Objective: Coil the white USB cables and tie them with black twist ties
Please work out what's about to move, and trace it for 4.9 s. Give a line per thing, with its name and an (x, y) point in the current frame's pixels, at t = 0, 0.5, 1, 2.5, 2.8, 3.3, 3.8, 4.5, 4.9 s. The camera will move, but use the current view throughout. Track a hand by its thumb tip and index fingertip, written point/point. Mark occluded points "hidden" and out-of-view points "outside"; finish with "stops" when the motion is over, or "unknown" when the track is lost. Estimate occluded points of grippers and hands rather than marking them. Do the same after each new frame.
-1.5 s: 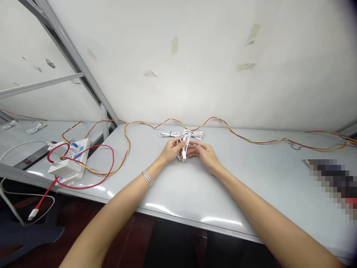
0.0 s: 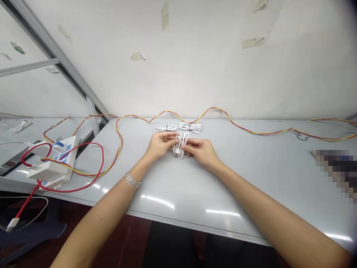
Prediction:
white USB cable: (180, 145) (181, 145) (184, 145) (195, 141) (191, 150) (191, 148) (195, 137) (196, 156) (194, 156)
left hand: (181, 141)/(180, 135) (181, 138)/(180, 136) (186, 146)/(187, 139) (160, 134)/(155, 131) (178, 152)/(176, 147) (173, 148)/(173, 148) (159, 132)/(157, 132) (166, 145)/(160, 140) (161, 145)/(160, 144)
right hand: (181, 146)/(179, 141) (179, 146)/(178, 145) (181, 143)/(181, 141) (226, 113)/(229, 120) (212, 124)/(214, 127) (212, 124)/(214, 124) (241, 121)/(244, 123) (222, 129)/(231, 130) (217, 128)/(228, 130)

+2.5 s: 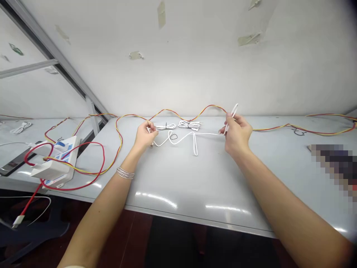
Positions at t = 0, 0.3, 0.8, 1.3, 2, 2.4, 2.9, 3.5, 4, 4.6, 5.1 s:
white USB cable: (194, 138) (190, 147) (190, 145) (194, 134) (195, 153) (193, 153) (193, 153) (194, 153) (185, 138) (185, 139) (187, 144)
left hand: (159, 132)/(154, 129) (177, 149)/(175, 145) (172, 146)/(172, 146) (158, 130)/(156, 131) (166, 142)/(159, 138) (161, 143)/(159, 142) (157, 133)/(159, 136) (156, 144)/(161, 137) (158, 145)/(163, 143) (168, 142)/(169, 143) (177, 145)/(169, 144)
right hand: (224, 110)/(226, 117) (210, 122)/(212, 124) (210, 121)/(212, 121) (239, 118)/(241, 119) (220, 126)/(229, 127) (215, 126)/(226, 127) (219, 126)/(226, 128) (208, 130)/(214, 123) (187, 138)/(187, 143) (196, 133)/(195, 134) (199, 144)/(196, 143)

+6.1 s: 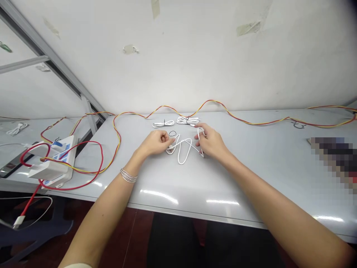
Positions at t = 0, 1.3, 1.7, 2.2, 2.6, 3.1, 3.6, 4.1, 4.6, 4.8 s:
white USB cable: (184, 148) (182, 151) (181, 151) (185, 153) (181, 146) (182, 144) (181, 144) (178, 138) (179, 137) (181, 137)
left hand: (174, 141)/(166, 144) (163, 143)/(159, 146) (163, 139)/(161, 142) (185, 149)/(179, 146) (184, 148)/(179, 137) (185, 148)/(181, 145) unknown
right hand: (199, 136)/(193, 128) (185, 148)/(187, 143) (188, 146)/(192, 139) (185, 150)/(185, 145) (182, 145)/(183, 136) (182, 142)/(180, 145) (179, 143)/(182, 146) (180, 142)/(178, 143) (178, 143)/(180, 145) (179, 142)/(182, 146)

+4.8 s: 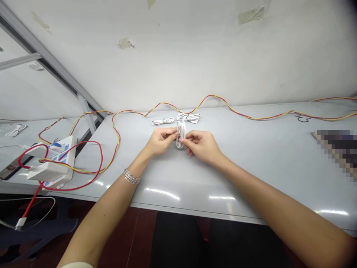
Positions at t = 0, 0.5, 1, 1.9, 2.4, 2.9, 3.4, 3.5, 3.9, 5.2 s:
white USB cable: (181, 135) (179, 136) (182, 141) (166, 129) (158, 123) (167, 130) (162, 128) stops
left hand: (182, 134)/(183, 140) (185, 135)/(177, 146) (189, 143)/(176, 149) unknown
right hand: (179, 140)/(183, 143) (178, 141)/(185, 145) (182, 133)/(182, 134) (180, 142)/(176, 133) (178, 135)/(175, 134) (178, 132)/(178, 135) (170, 141)/(173, 132) (171, 140)/(173, 132) (175, 134)/(175, 138) (176, 130)/(178, 130)

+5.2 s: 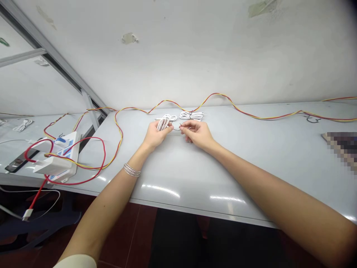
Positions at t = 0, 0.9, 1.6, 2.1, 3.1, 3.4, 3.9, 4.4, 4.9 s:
white USB cable: (163, 124) (169, 127) (169, 129) (170, 129) (164, 124) (164, 124) (163, 122) (164, 124) (169, 125)
left hand: (176, 126)/(171, 128) (181, 133)/(175, 135) (182, 134)/(177, 135) (181, 134)/(176, 135) (178, 127)/(174, 129) (179, 128)/(175, 128) (177, 126)/(173, 126) (175, 124)/(174, 123) (173, 120)/(171, 129)
right hand: (179, 128)/(181, 128) (181, 136)/(182, 136) (179, 137)/(182, 136) (181, 136)/(181, 135) (180, 130)/(183, 130) stops

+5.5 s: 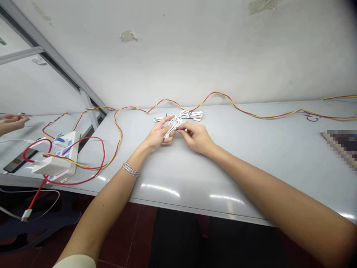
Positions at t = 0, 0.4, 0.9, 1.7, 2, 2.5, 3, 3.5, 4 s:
left hand: (176, 125)/(176, 118) (177, 125)/(171, 126) (180, 124)/(171, 126) (181, 127)/(175, 127) (181, 129)/(174, 129) (180, 129)/(179, 124) (181, 129)/(175, 129) (181, 130)/(175, 131) (177, 129)/(176, 129)
right hand: (180, 131)/(175, 133) (179, 131)/(175, 134) (178, 131)/(174, 131) (178, 130)/(178, 130) (176, 130)/(184, 121) (177, 130)/(179, 124) (177, 129)/(180, 125) (177, 130)/(178, 127) (178, 129)/(181, 127)

